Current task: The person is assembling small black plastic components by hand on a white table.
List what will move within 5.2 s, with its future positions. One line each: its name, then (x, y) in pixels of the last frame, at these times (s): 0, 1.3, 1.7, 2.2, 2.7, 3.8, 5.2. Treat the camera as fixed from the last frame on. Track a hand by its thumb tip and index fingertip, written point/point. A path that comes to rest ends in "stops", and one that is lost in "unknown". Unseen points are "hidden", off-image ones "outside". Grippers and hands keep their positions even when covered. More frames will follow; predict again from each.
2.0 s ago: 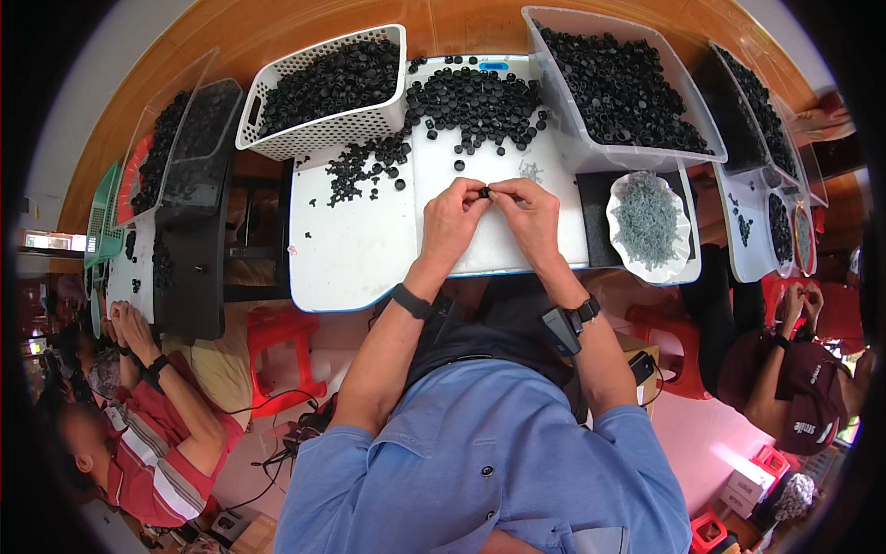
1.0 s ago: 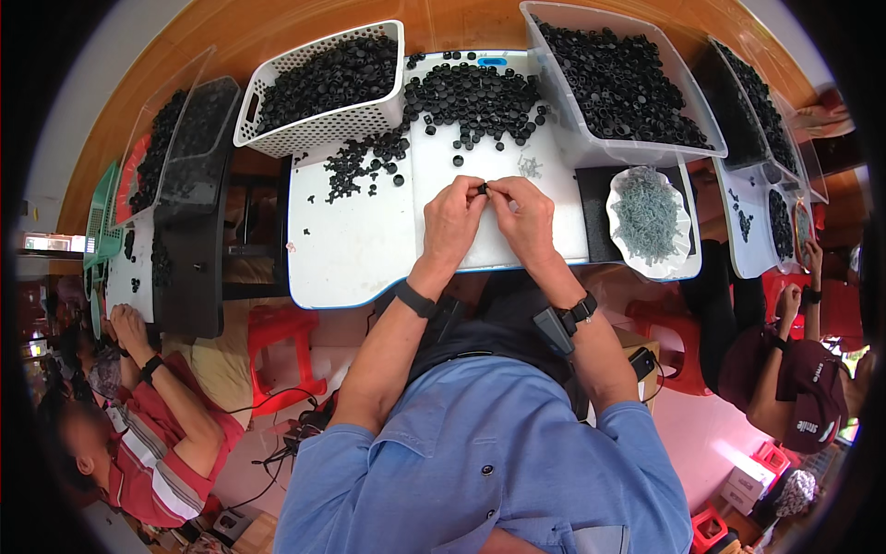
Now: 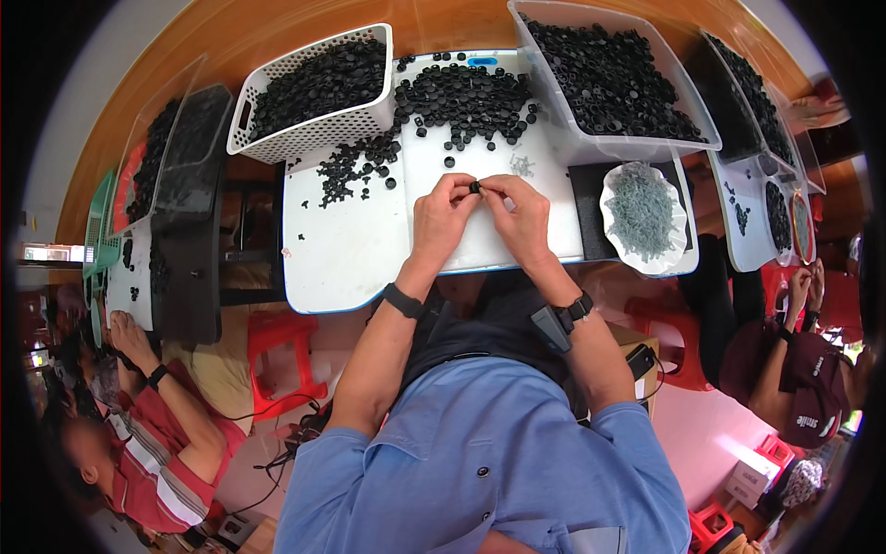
black plastic cap assembly: (475, 187) (474, 188) (472, 187) (470, 186) (468, 184) (452, 187) (463, 179)
right hand: (487, 189)/(486, 181) (488, 191)/(487, 186) (484, 196)/(481, 187) (489, 193)/(482, 182) (484, 195)/(484, 182) (533, 171)/(535, 168) (526, 183)/(526, 179)

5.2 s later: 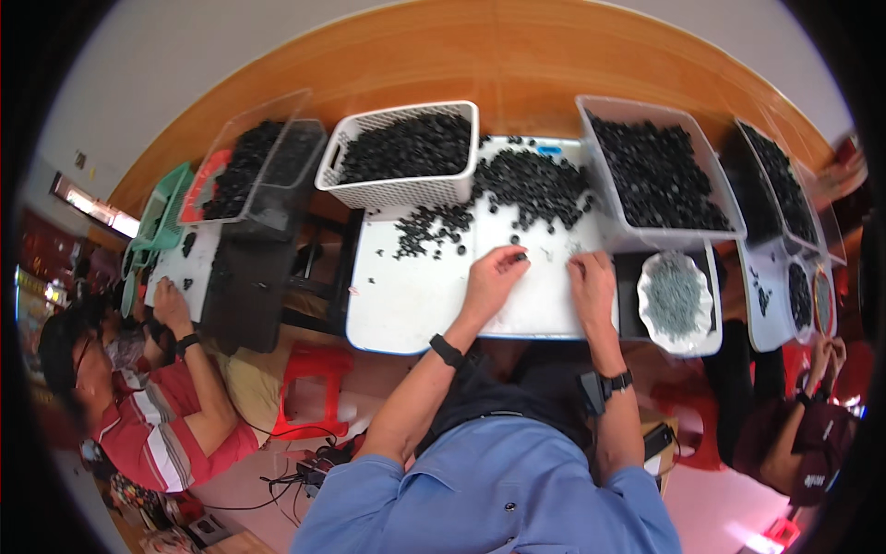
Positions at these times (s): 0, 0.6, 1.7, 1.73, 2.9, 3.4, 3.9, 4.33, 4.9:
left hand: (525, 265)/(522, 252) (459, 184)/(453, 163) (549, 270)/(546, 257) (550, 271)/(547, 257) (551, 275)/(549, 262) (552, 277)/(550, 267) (555, 275)/(552, 264) (555, 278)/(554, 265) (512, 246)/(508, 230)

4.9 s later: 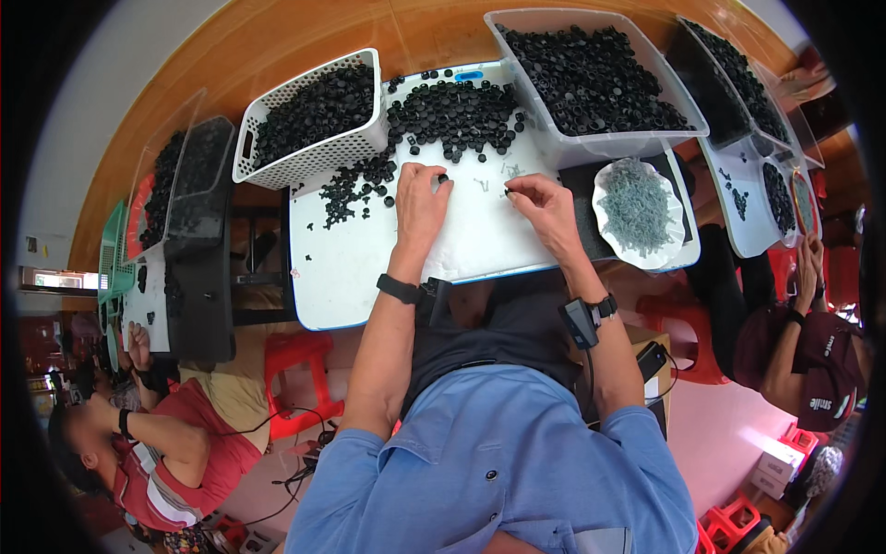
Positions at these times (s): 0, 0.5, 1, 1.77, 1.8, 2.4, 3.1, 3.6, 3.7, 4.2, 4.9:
round black plastic cap: (442, 179) (489, 198) (493, 199) (494, 198) (493, 198) (491, 201) (487, 198) (484, 196) (486, 198) (457, 190) hidden
left hand: (448, 184)/(441, 168) (494, 208)/(488, 189) (497, 209)/(492, 192) (494, 207)/(489, 192) (494, 207)/(489, 192) (494, 209)/(490, 195) (487, 202)/(488, 192) (488, 204)/(487, 192) (490, 204)/(488, 193) (474, 189)/(472, 179) (445, 174)/(443, 161)

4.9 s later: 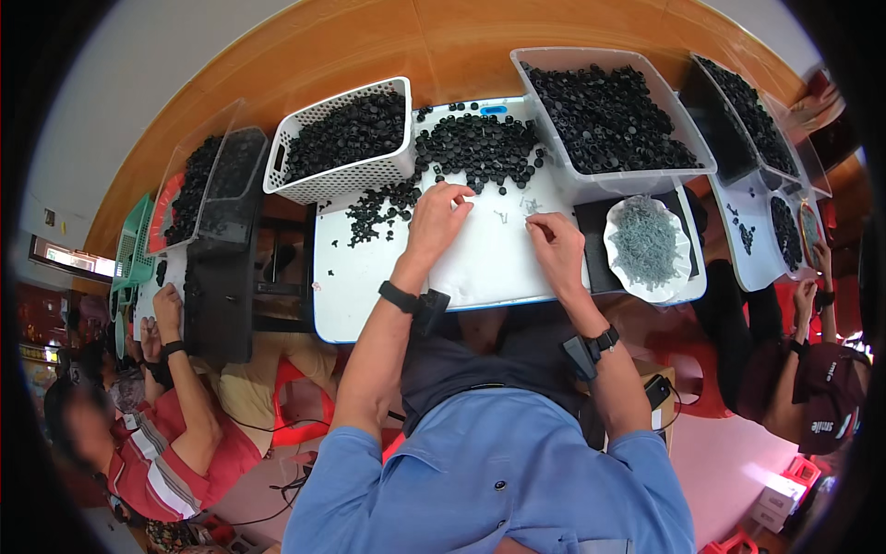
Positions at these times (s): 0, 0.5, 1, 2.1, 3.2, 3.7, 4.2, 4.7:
small black plastic wheel: hidden hidden (478, 197) (494, 229) (494, 232) (499, 227) (506, 225) (513, 223)
left hand: (467, 203)/(465, 190) (479, 198)/(470, 195) (484, 205)/(476, 197) (498, 237)/(494, 224) (499, 238)/(493, 226) (499, 235)/(495, 222) (498, 238)/(500, 224) (474, 192)/(465, 179)
right hand: (532, 226)/(532, 221) (530, 226)/(530, 222) (528, 226)/(528, 221) (507, 229)/(506, 226) (502, 233)/(505, 230) (506, 230)/(503, 224) (508, 233)/(505, 224) (514, 226)/(513, 219)

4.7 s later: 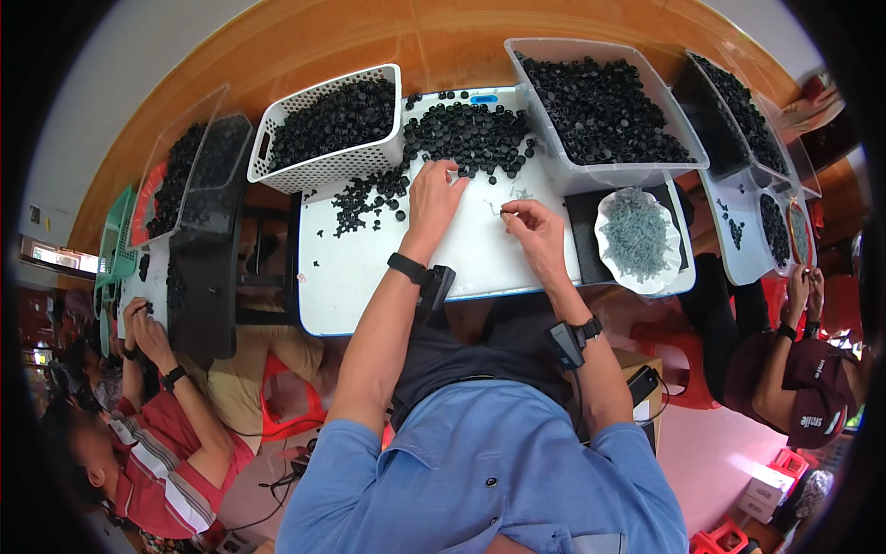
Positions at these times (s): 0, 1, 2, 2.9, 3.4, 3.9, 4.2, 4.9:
round black plastic cap: (461, 172) (491, 214) (492, 213) (493, 215) (490, 217) (484, 211) hidden hidden
left hand: (463, 182)/(454, 168) (492, 223)/(487, 206) (494, 224)/(490, 206) (495, 224)/(490, 211) (491, 225)/(489, 209) (487, 215)/(488, 207) (476, 207)/(477, 199) (383, 113)/(370, 96)
right hand: (504, 217)/(502, 210) (501, 218)/(502, 210) (504, 216)/(502, 209) (505, 218)/(503, 211) (500, 223)/(497, 216) (507, 218)/(510, 200) (524, 212)/(524, 203) (521, 211)/(519, 204)

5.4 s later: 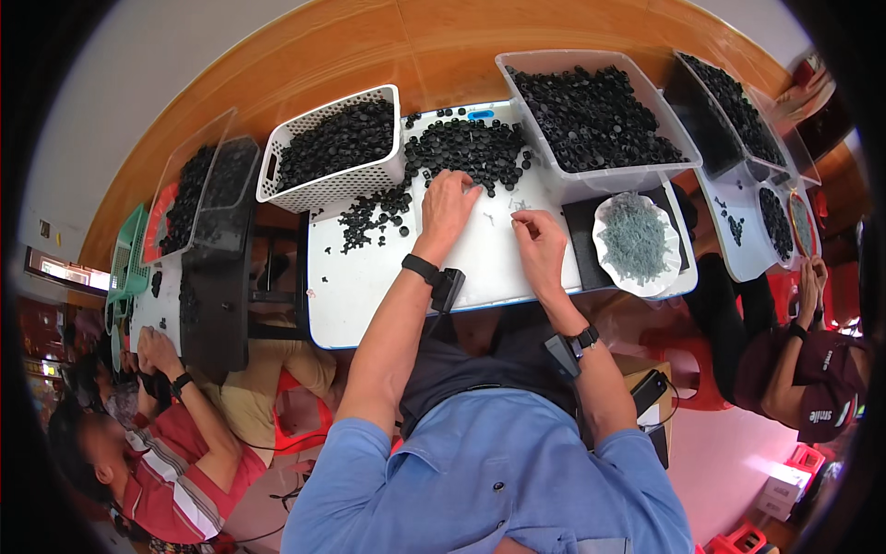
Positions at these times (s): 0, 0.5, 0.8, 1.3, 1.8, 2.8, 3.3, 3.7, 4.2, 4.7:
small black plastic wheel: (475, 183) (475, 228) hidden hidden hidden hidden hidden hidden (471, 230) hidden
left hand: (476, 190)/(465, 184) (477, 231)/(475, 220) (483, 219)/(484, 213) (485, 217)/(483, 215) (491, 216)/(489, 212) (493, 223)/(493, 216) (492, 221)/(493, 214) (494, 223)/(495, 218) (470, 216)/(470, 211) (489, 226)/(488, 219)
right hand: (516, 224)/(515, 217) (492, 229)/(499, 223) (496, 225)/(501, 223) (500, 223)/(504, 223) (504, 220)/(505, 217) (504, 224)/(504, 221) stops

